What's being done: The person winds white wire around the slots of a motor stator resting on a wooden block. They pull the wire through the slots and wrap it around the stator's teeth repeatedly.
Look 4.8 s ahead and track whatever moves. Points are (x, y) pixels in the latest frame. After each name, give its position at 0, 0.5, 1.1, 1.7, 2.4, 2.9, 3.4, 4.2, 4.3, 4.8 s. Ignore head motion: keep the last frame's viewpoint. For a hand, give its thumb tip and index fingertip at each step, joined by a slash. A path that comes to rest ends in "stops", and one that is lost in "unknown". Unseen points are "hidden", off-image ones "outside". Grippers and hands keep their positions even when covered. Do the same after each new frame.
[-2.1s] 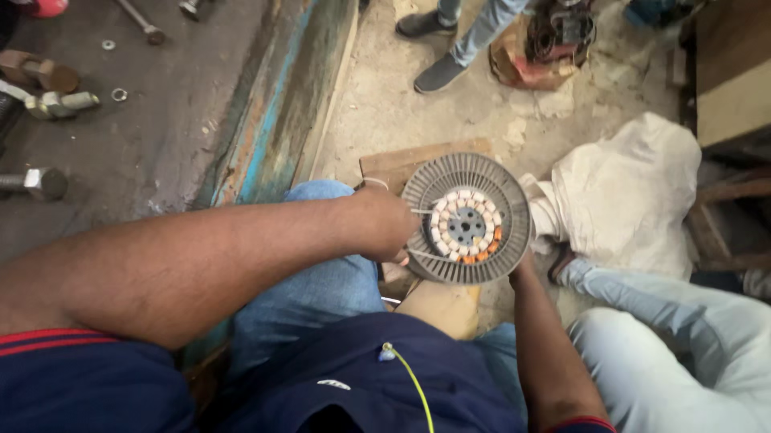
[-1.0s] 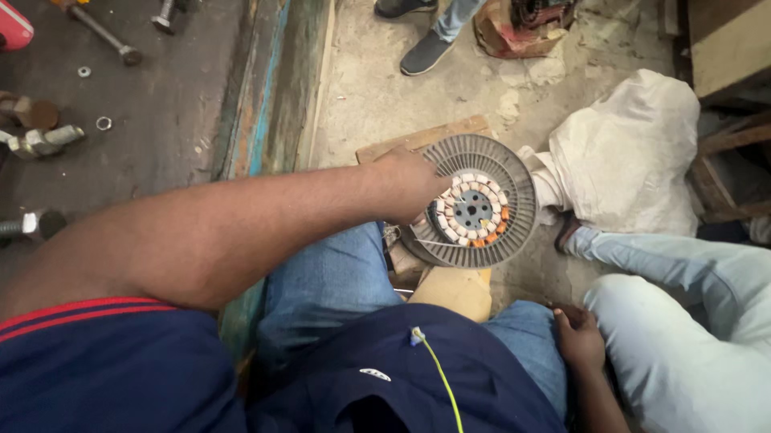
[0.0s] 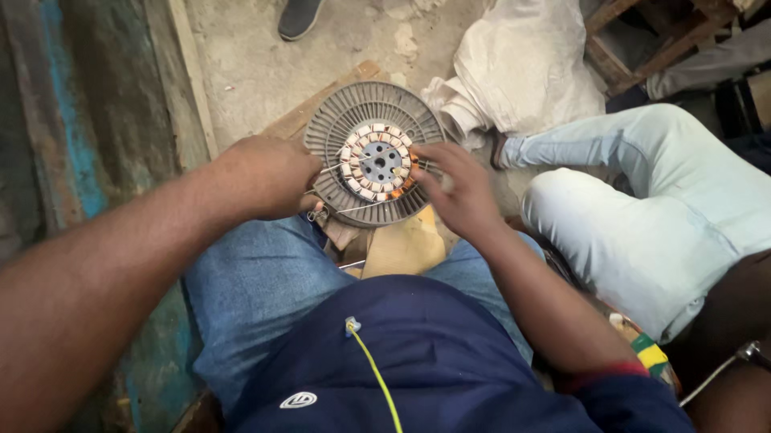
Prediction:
white winding wire: (355, 208) (357, 209) (370, 186) (401, 237) (456, 212) (485, 277) (417, 259) (431, 250) (427, 249) (415, 240)
left hand: (312, 209)/(298, 185) (335, 211)/(325, 174) (373, 215)/(378, 163) (392, 245)/(383, 238) (396, 239)/(379, 226) (310, 222)/(333, 207) (335, 208)/(333, 199) (385, 209)/(367, 222) (377, 207)/(367, 211) (364, 227)/(354, 226)
right hand: (416, 175)/(418, 153) (396, 164)/(385, 151) (398, 200)/(405, 187) (405, 255)/(407, 236) (526, 212)/(528, 200) (719, 233)/(723, 234) (473, 213)/(481, 210) (463, 221)/(469, 217) (458, 213)/(465, 210) (427, 176)/(433, 172)

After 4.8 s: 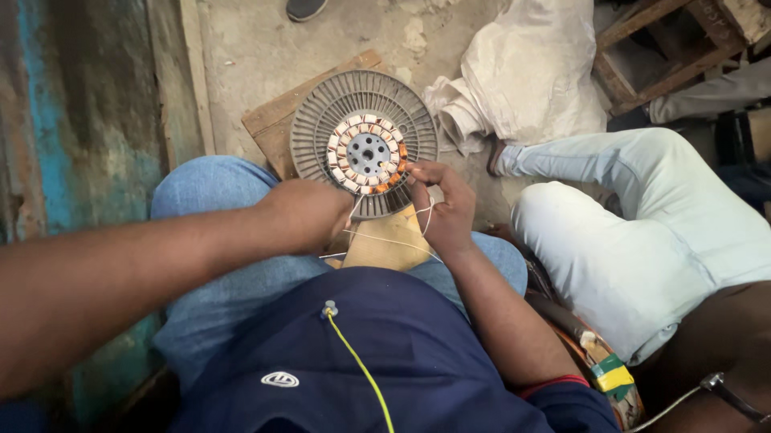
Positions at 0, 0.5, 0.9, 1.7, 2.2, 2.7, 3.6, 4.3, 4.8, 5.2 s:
white winding wire: (395, 242) (384, 230) (391, 234) (395, 235) (392, 235) (391, 235) (402, 242) (402, 258) (376, 251) (381, 243)
left hand: (344, 223)/(335, 221) (332, 234)/(326, 233) (337, 241)/(332, 238) (338, 238)/(332, 234) (339, 239)/(331, 236) (338, 239)/(333, 233) (341, 239)/(335, 234) (340, 239)/(335, 235) (373, 257)/(354, 263) (378, 268)/(362, 274)
right hand: (413, 178)/(418, 174) (398, 179)/(404, 180) (387, 186)/(390, 184) (392, 171)/(396, 171) (386, 180)/(390, 175) (388, 184)/(389, 183) (380, 163)/(380, 161) (446, 203)/(432, 169) (374, 236)/(373, 220) (387, 231)/(384, 220)

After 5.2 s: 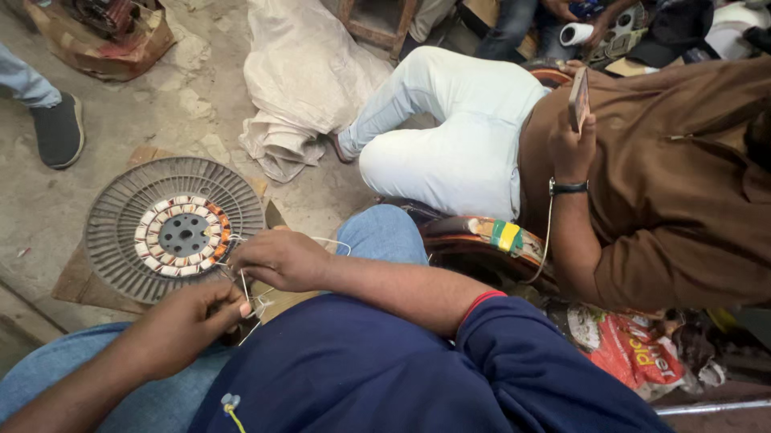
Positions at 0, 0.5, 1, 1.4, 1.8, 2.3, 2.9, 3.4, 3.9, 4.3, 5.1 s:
white winding wire: (245, 286) (228, 261) (243, 267) (221, 282) (242, 237) (291, 218) (223, 236) (244, 237) (330, 247) (249, 257) (396, 229)
left hand: (254, 308)/(249, 323) (184, 274)/(178, 257) (239, 267)/(178, 197) (227, 261)/(168, 208) (215, 250)/(174, 219) (217, 251)/(178, 223) (211, 249)/(172, 219) (214, 250)/(174, 220) (215, 252)/(178, 224) stops
right hand: (244, 273)/(234, 267) (262, 267)/(254, 268) (277, 275)/(271, 276) (249, 297)/(243, 294) (288, 260)/(276, 253) (439, 163)/(417, 145) (229, 286)/(221, 261) (257, 281)/(254, 269) (470, 262)/(470, 250) (288, 294)/(275, 275) (544, 120)/(540, 100)

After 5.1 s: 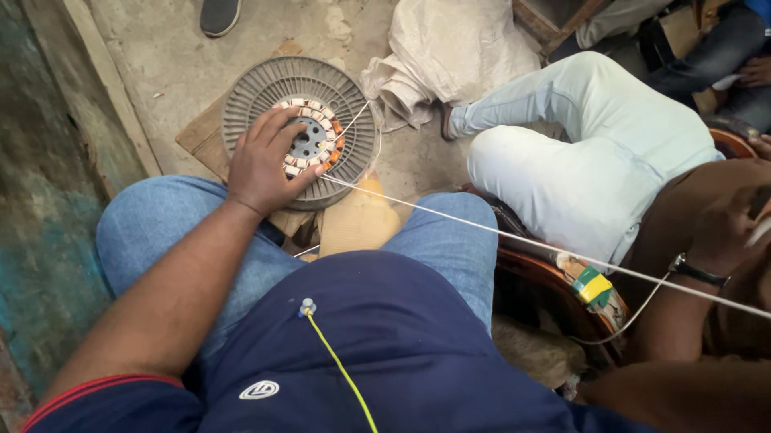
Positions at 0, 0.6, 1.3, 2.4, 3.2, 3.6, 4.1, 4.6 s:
white winding wire: (482, 226) (441, 250) (348, 194) (378, 219) (343, 201) (342, 212) (334, 222) (333, 228)
left hand: (320, 171)/(302, 128) (320, 164)/(303, 126) (307, 147)/(304, 123) (297, 153)/(293, 139) (302, 164)/(293, 141) (299, 162)/(292, 142) (295, 159)/(293, 142) (317, 170)/(294, 143)
right hand: (728, 189)/(734, 164) (737, 213)/(739, 162) (352, 215)/(348, 199) (624, 243)/(661, 223) (354, 213)/(345, 214) (363, 232)/(353, 234) (366, 261)/(351, 256) (363, 267)/(346, 264)

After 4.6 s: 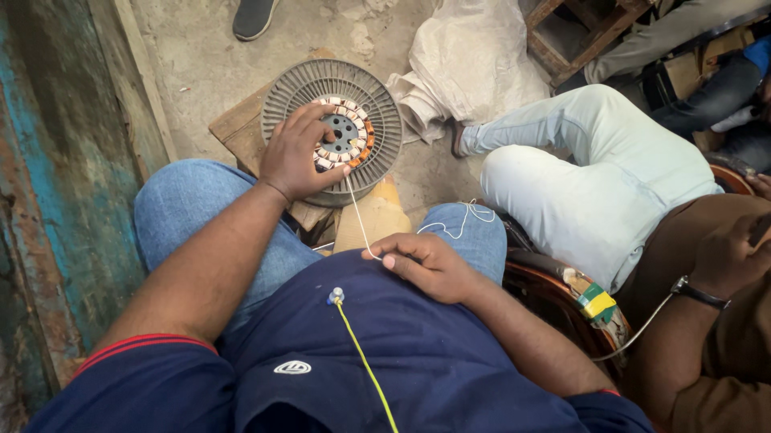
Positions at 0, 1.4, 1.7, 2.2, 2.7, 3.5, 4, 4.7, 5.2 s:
white winding wire: (360, 221) (366, 214) (362, 211) (366, 213) (363, 211) (368, 215) (365, 211) (376, 214) (367, 212)
left hand: (345, 168)/(327, 141) (341, 178)/(338, 128) (345, 177)/(339, 129) (338, 168)/(326, 136) (333, 165)/(325, 138) (336, 183)/(336, 133) (347, 178)/(340, 129) (338, 164)/(334, 129) (333, 168)/(332, 132)
right hand: (386, 261)/(370, 257) (391, 249)/(383, 260) (380, 257)/(369, 262) (376, 262)/(363, 267) (372, 266)/(363, 273) (378, 265)/(368, 268) (383, 260)/(371, 266) (401, 267)/(390, 271) (377, 266)/(369, 266)

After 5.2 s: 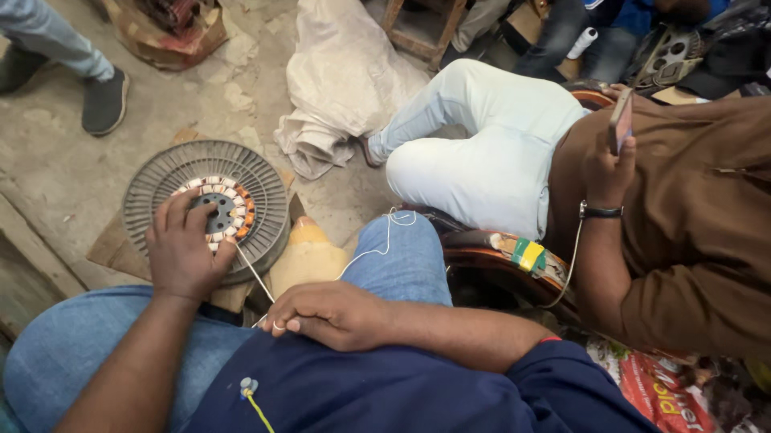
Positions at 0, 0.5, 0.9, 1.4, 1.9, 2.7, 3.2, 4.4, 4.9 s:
white winding wire: (259, 279) (253, 256) (252, 248) (270, 265) (264, 283) (225, 303) (58, 180) (240, 259) (219, 249)
left hand: (231, 241)/(213, 208) (247, 253)/(230, 182) (243, 252)/(236, 187) (246, 255)/(237, 183) (219, 286)/(231, 237) (183, 333)/(179, 292) outside (208, 269)/(240, 208) (145, 236)/(143, 225)
right hand: (291, 326)/(282, 331) (298, 303)/(299, 316) (282, 286)/(280, 301) (309, 293)/(303, 309) (301, 309)/(294, 315) (314, 295)/(295, 296) (321, 258)/(306, 245) (304, 292)/(272, 287) (313, 270)/(290, 256)

